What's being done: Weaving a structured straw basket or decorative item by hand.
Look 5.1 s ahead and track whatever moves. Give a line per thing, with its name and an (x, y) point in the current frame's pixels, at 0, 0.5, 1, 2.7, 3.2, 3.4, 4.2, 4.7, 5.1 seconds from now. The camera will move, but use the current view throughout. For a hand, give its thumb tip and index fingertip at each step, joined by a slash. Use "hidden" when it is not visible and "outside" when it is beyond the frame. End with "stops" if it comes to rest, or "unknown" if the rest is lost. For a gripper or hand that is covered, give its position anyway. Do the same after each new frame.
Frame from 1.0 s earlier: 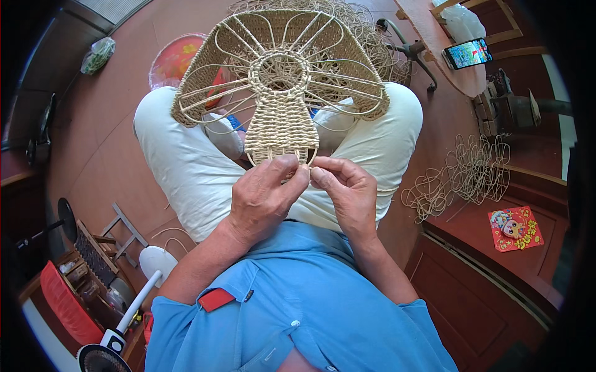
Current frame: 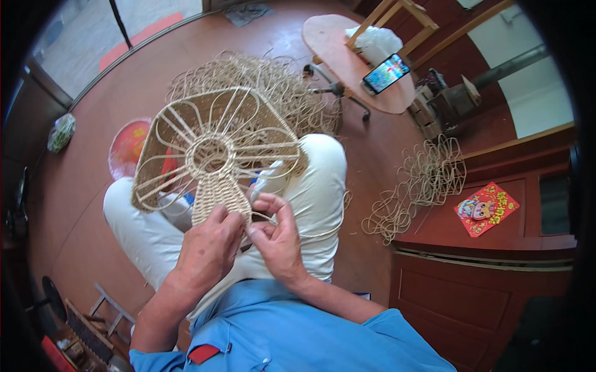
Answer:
straw weaving strand: (264, 217) (243, 238) (165, 229) (248, 210) (175, 203) (165, 130) (241, 192) (249, 184) (250, 190)
left hand: (237, 233)/(242, 223) (245, 250)/(235, 246) (53, 230)/(73, 243) (230, 239)/(223, 230) (151, 222)/(145, 219) (169, 176)/(160, 174) (203, 234)/(206, 226) (224, 234)/(218, 230) (222, 244)/(217, 239)
right hand: (250, 229)/(262, 197) (244, 239)/(243, 227) (245, 222)/(245, 223) (253, 219)/(255, 210) (237, 224)/(242, 204) (236, 230)/(242, 208) (234, 227)/(235, 212) (236, 227)/(230, 213) (235, 228)/(229, 211)

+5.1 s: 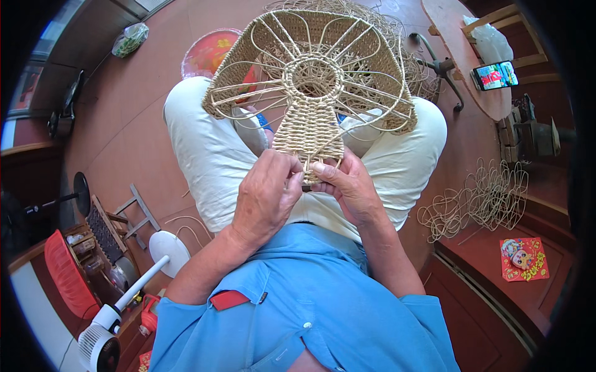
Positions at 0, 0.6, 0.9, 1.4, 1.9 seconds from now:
straw weaving strand: (349, 129) (350, 139) (305, 155) (243, 146) (240, 120)
left hand: (296, 176)/(294, 168) (306, 170)/(298, 164) (253, 151)/(257, 146) (194, 135)/(198, 126) (184, 90)/(186, 83)
right hand: (319, 164)/(314, 144) (319, 164)/(318, 142) (320, 167)/(340, 155) (308, 177)/(297, 166) (294, 178)/(294, 166)

